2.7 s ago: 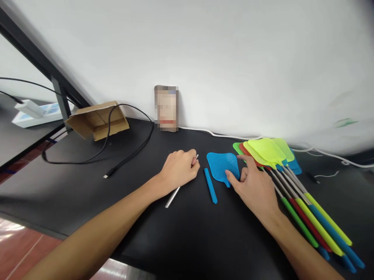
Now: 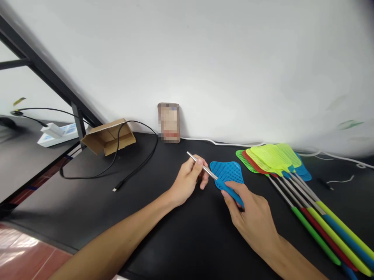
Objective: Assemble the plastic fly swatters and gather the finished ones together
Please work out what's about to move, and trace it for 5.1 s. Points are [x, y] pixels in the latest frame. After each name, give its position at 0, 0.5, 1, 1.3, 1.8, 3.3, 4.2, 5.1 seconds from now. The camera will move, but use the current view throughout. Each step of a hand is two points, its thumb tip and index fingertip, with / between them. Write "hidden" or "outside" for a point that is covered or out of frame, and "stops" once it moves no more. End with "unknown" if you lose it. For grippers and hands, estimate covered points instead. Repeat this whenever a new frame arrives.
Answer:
blue swatter head: [227, 173] [227, 173] [228, 175] [226, 179] [215, 175] [218, 182] [256, 155] [258, 156]
blue handle grip: [230, 192] [225, 197] [191, 199] [192, 205] [189, 216] [186, 200] [188, 220] [188, 222]
telescopic metal rod: [202, 166] [203, 169] [209, 159] [219, 169] [229, 187] [199, 160] [219, 191] [220, 195]
left hand: [204, 158]/[205, 167] [207, 163]/[209, 173] [209, 165]/[217, 169] [218, 175]/[225, 178] [229, 188]/[228, 202] [203, 156]/[207, 155] [230, 186]/[229, 190] [228, 185]/[234, 195]
right hand: [225, 194]/[223, 188] [222, 196]/[224, 204] [224, 179]/[236, 167] [222, 184]/[229, 168] [243, 173]/[238, 179] [213, 190]/[225, 169] [255, 168]/[256, 182] [254, 170]/[255, 185]

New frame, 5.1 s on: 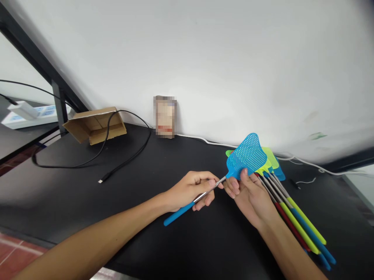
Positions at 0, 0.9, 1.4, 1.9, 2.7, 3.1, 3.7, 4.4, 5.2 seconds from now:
blue swatter head: [247, 156] [241, 160] [243, 169] [221, 154] [189, 133] [244, 123] [257, 160] [188, 162] [157, 148]
blue handle grip: [179, 213] [177, 214] hidden hidden [209, 205] [269, 190] [291, 208] [205, 217] hidden
telescopic metal rod: [210, 189] [206, 192] [211, 185] [212, 186] [201, 172] [257, 163] [276, 186] [199, 191] hidden
bunch of colorful fly swatters: [277, 190] [277, 190] [277, 190] [277, 190] [277, 190] [277, 190] [268, 188] [196, 193] [157, 178]
left hand: [218, 180]/[222, 190] [218, 180]/[220, 189] [216, 186]/[217, 190] [213, 189]/[211, 193] [198, 157]/[202, 164] [209, 169]/[212, 174] [211, 184]/[216, 187] [194, 200]/[193, 196] [156, 174]/[150, 174]
right hand: [242, 168]/[241, 182] [232, 175]/[234, 191] [229, 179]/[237, 200] unknown

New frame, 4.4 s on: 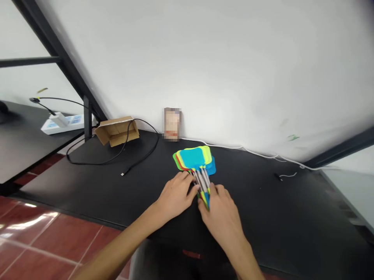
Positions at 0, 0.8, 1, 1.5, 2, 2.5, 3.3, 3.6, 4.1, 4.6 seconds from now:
blue swatter head: [192, 158] [168, 147] [169, 146] [168, 147] hidden hidden hidden hidden hidden hidden
bunch of colorful fly swatters: [199, 180] [170, 169] [168, 168] [166, 167] [167, 167] stops
lime green swatter head: hidden hidden hidden hidden [174, 143] [220, 147] [211, 160] [209, 144] [193, 134] [148, 118]
lime green handle grip: hidden hidden hidden hidden [157, 198] [202, 201] [221, 213] [213, 199] [215, 196] [215, 189]
telescopic metal rod: hidden hidden hidden hidden [165, 163] [210, 169] [215, 181] [210, 170] [206, 172] [178, 150]
left hand: [198, 185]/[197, 184] [167, 167]/[162, 168] [166, 166]/[160, 168] [166, 172]/[157, 171] [163, 172]/[157, 181] [209, 179]/[202, 186] [203, 173]/[204, 177] [216, 171]/[215, 177] [207, 157]/[208, 171] [167, 130]/[173, 143]
right hand: [204, 198]/[209, 186] [175, 185]/[171, 174] [172, 194]/[169, 179] [173, 191]/[170, 180] [173, 191]/[170, 182] [219, 164]/[208, 171] [213, 188]/[222, 195] [210, 183]/[210, 190] [211, 188]/[206, 191] [210, 185]/[211, 189]

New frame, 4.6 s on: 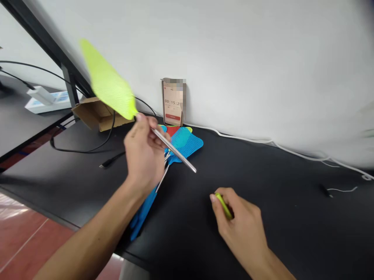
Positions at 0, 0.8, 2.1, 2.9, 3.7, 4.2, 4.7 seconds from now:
lime green swatter head: [110, 84] [252, 160] [246, 164] stops
lime green handle grip: [224, 206] [234, 217] [234, 217] [199, 213] [214, 185] [219, 195] [218, 193]
telescopic metal rod: [169, 146] [211, 212] [230, 189] [229, 192] [225, 178] [289, 179] [285, 180]
left hand: [151, 111]/[161, 133] [234, 187]/[227, 205] [219, 177]/[221, 162] [211, 191]/[197, 194] [218, 186]/[211, 197] [228, 197]/[227, 202] [227, 195]/[226, 201]
right hand: [217, 197]/[218, 201] [239, 186]/[233, 196] [230, 182]/[238, 191] [241, 176]/[254, 195] [230, 186]/[233, 197] [293, 173]/[278, 177] [290, 175]/[275, 178]

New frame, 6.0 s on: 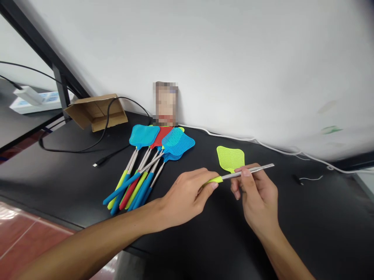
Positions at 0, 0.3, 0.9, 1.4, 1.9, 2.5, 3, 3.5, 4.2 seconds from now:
lime green handle grip: [212, 181] [210, 183] [204, 185] [197, 212] [191, 209] [197, 216] [195, 207] [194, 196] [193, 205]
telescopic metal rod: [248, 172] [242, 175] [232, 173] [243, 182] [223, 183] [260, 182] [226, 180] [211, 162] [213, 170]
left hand: [216, 183]/[220, 189] [214, 186]/[214, 196] [217, 182]/[221, 184] [226, 188]/[215, 208] [222, 182]/[215, 201] [228, 195]/[218, 214] [222, 184]/[216, 202] [209, 166]/[213, 174] [212, 174]/[215, 179]
right hand: [243, 172]/[235, 175] [234, 175]/[227, 180] [240, 169]/[231, 168] [271, 160]/[265, 167] [235, 167]/[228, 172] [299, 157]/[294, 162] [245, 164]/[236, 170] [237, 155]/[247, 153] unknown

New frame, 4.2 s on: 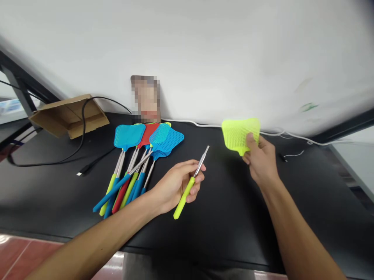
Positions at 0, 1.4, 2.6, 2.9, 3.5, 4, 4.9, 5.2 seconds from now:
lime green swatter head: hidden [243, 128] [250, 152] [243, 129] [178, 119] [235, 134] [255, 144] [255, 144]
lime green handle grip: [184, 198] [185, 199] [172, 181] [183, 175] [211, 177] [275, 166] [286, 203] [286, 203]
telescopic metal rod: [202, 161] [212, 168] [207, 167] [203, 158] [201, 159] [259, 152] [271, 172] hidden
left hand: [201, 165]/[204, 169] [211, 172]/[217, 180] [202, 174]/[209, 168] [202, 165]/[205, 167] [204, 164]/[208, 160] [202, 168]/[206, 168] [169, 143]/[168, 150] [155, 150]/[146, 156]

